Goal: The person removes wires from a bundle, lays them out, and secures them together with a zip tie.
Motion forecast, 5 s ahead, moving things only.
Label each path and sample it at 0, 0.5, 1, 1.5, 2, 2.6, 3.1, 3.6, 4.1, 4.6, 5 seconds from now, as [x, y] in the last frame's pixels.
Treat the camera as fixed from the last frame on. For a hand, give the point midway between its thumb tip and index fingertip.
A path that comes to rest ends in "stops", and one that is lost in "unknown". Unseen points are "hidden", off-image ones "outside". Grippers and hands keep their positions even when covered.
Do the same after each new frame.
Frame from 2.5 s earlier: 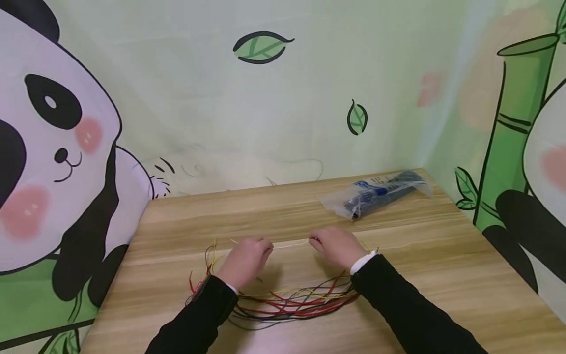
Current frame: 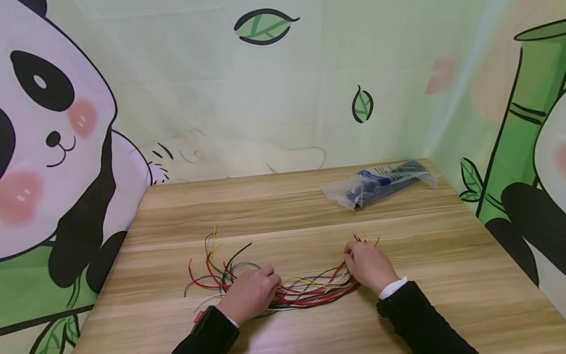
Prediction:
black zip tie: hidden hidden hidden hidden hidden [352, 208] [328, 229] [315, 264] [309, 244] [334, 247] [361, 257]
left hand: [274, 277] [247, 266] [210, 277] [214, 276] [229, 265] [290, 251] [308, 233] [294, 238] [278, 235] [287, 263] [309, 286]
right hand: [337, 249] [355, 220] [346, 209] [345, 209] [343, 210] [333, 203] [296, 240] [306, 258] [338, 218] [375, 207] [347, 238]

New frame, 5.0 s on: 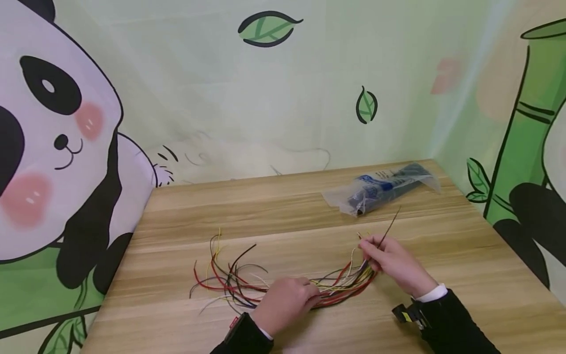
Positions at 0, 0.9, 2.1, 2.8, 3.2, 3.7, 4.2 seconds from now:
black zip tie: [366, 259] hidden [349, 324] [307, 267] [306, 258] [311, 231] [310, 249]
left hand: [313, 288] [312, 296] [311, 302] [272, 224] [281, 230] [308, 266] [309, 301]
right hand: [352, 240] [346, 237] [335, 270] [314, 272] [305, 259] [310, 242] [309, 254]

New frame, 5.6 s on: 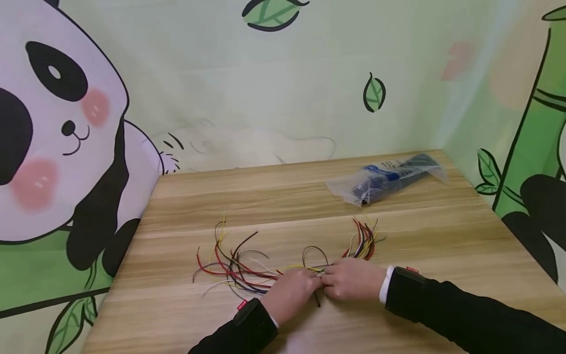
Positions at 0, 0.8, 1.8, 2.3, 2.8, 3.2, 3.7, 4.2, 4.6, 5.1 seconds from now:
bundle of colored wires: [299, 281] [298, 279] [299, 279] [300, 279] [300, 278] [300, 280] [303, 272] [305, 269] [303, 271] [299, 272]
black zip tie: [311, 247] [316, 252] [319, 256] [319, 258] [317, 256] [321, 250] [326, 242] [329, 232] [316, 227] [310, 219]
left hand: [308, 278] [307, 276] [307, 255] [309, 258] [314, 259] [315, 248] [313, 215] [326, 233] [311, 215] [305, 204]
right hand: [322, 279] [322, 269] [320, 268] [318, 263] [314, 264] [315, 257] [327, 258] [323, 253] [321, 259] [317, 260]

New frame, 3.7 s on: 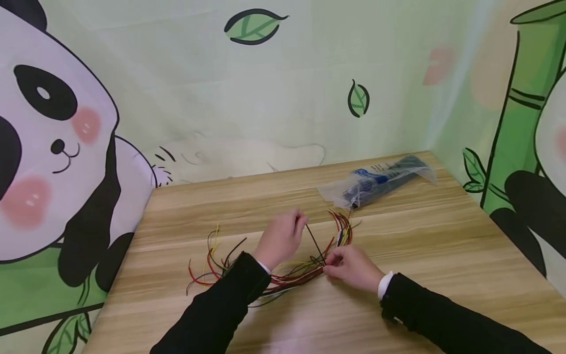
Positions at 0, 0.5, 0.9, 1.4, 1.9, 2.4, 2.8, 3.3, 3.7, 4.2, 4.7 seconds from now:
bundle of colored wires: [294, 277] [296, 274] [294, 276] [291, 277] [289, 276] [289, 271] [277, 266] [272, 257] [274, 256] [274, 257] [267, 255]
black zip tie: [317, 246] [319, 236] [307, 232] [300, 224] [308, 221] [310, 222] [328, 259] [336, 268] [334, 235] [336, 257] [321, 248]
left hand: [302, 220] [316, 237] [301, 220] [295, 210] [308, 242] [306, 243] [308, 262] [309, 257] [313, 234] [296, 244] [295, 237]
right hand: [319, 262] [315, 257] [313, 264] [309, 265] [304, 261] [305, 259] [297, 249] [306, 230] [336, 225] [302, 248] [312, 248]

